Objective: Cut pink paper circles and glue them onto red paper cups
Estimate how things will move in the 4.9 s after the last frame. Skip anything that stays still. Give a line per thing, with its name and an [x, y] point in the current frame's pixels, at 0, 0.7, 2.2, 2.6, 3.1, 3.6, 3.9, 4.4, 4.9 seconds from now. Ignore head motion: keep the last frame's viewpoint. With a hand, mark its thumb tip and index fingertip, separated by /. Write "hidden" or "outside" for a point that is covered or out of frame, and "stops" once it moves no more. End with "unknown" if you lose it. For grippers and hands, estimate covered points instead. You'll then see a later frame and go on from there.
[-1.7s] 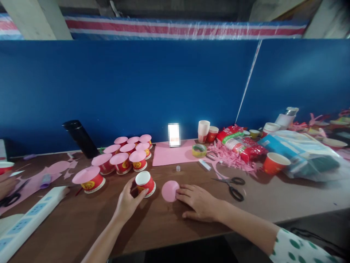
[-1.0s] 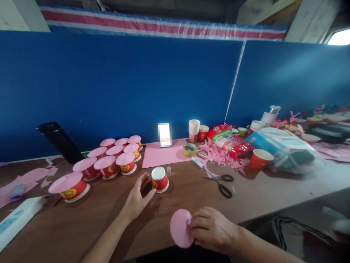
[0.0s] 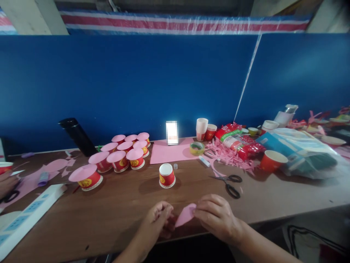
pink paper circle: [185, 215] [169, 187] [166, 169] stops
left hand: [172, 205]/[173, 211] [157, 185]/[156, 180] [162, 167]/[157, 170] [163, 167]/[157, 170] [159, 166]/[158, 170] [159, 167]/[157, 170] [164, 171]/[155, 165] stops
right hand: [201, 218]/[193, 215] [189, 187]/[183, 177] [173, 164]/[175, 163] [173, 165]/[175, 163] [173, 165]/[174, 164] [174, 163]/[174, 164] [169, 171]/[171, 163] [170, 169]/[172, 163] [171, 167]/[171, 163]

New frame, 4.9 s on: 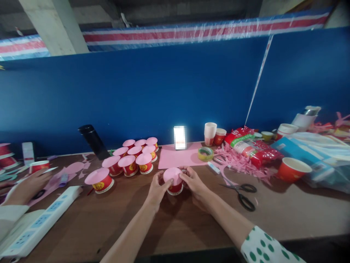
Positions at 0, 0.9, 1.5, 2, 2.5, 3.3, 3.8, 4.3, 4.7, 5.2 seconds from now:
red paper cup: [175, 188] [175, 188] [175, 189] [174, 189] [174, 189] [174, 188] [135, 188] [123, 185] stops
pink paper circle: [173, 175] [173, 176] [173, 176] [173, 176] [173, 177] [172, 176] [132, 177] [121, 176] [118, 176] [117, 176]
left hand: [173, 178]/[164, 171] [173, 178]/[165, 171] [170, 178]/[165, 172] [169, 177]/[165, 172] [167, 177]/[162, 172] [176, 192]/[169, 177] [138, 189]/[129, 181] [126, 187]/[117, 184] [124, 186]/[112, 183] [118, 191]/[88, 191]
right hand: [179, 173]/[179, 169] [178, 177]/[179, 169] [175, 179]/[178, 168] [176, 179]/[179, 168] [179, 173]/[179, 169] [187, 177]/[190, 170] [185, 181]/[188, 171] stops

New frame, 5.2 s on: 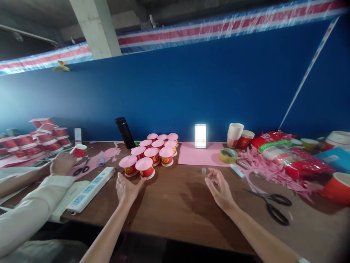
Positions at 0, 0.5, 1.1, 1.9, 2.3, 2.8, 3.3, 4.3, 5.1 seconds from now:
left hand: [144, 177]/[121, 172] [145, 177]/[123, 171] [139, 178]/[124, 171] [135, 171]/[119, 166] [134, 172]/[120, 166] [132, 172]/[119, 168] [144, 176]/[139, 176] [158, 178]/[153, 181] [211, 168]/[208, 165]
right hand: [207, 179]/[209, 170] [207, 180]/[208, 171] [206, 180]/[207, 172] [205, 181]/[206, 172] [205, 181]/[206, 172] [206, 181]/[207, 172] [205, 181]/[206, 172] [205, 183]/[207, 173] [245, 189]/[241, 178]

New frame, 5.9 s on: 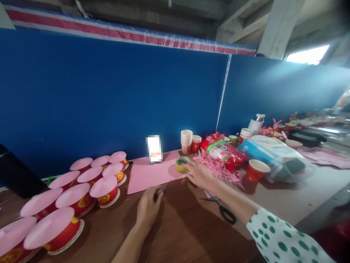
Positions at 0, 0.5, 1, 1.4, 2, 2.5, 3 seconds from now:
small clear glue cap: [159, 191] [163, 190] [165, 187] [169, 193] hidden hidden hidden
glue stick: [191, 179] [189, 179] [176, 191] [176, 194] [201, 165] hidden hidden
left hand: [161, 192]/[162, 187] [163, 190]/[162, 185] [162, 189]/[162, 186] [166, 192]/[166, 189] [168, 193]/[165, 185] [171, 194]/[168, 187] [171, 196]/[169, 188]
right hand: [189, 173]/[184, 165] [194, 184]/[193, 181] [181, 197]/[179, 192] [183, 198]/[179, 196] [207, 169]/[205, 166] [200, 167]/[196, 161] [193, 166]/[189, 165]

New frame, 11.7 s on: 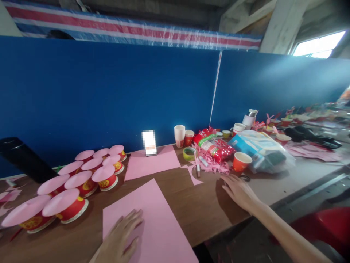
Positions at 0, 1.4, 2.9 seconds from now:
pink paper sheet: [150, 223] [157, 217] [157, 217]
black-handled scissors: [243, 178] [243, 185] hidden
pink paper scrap strip: [194, 176] [188, 169] [205, 154]
left hand: [135, 237]/[144, 219] [147, 230]/[149, 214] [148, 229]/[149, 214]
right hand: [225, 185]/[219, 177] [190, 170]/[187, 172] [204, 158]/[205, 154]

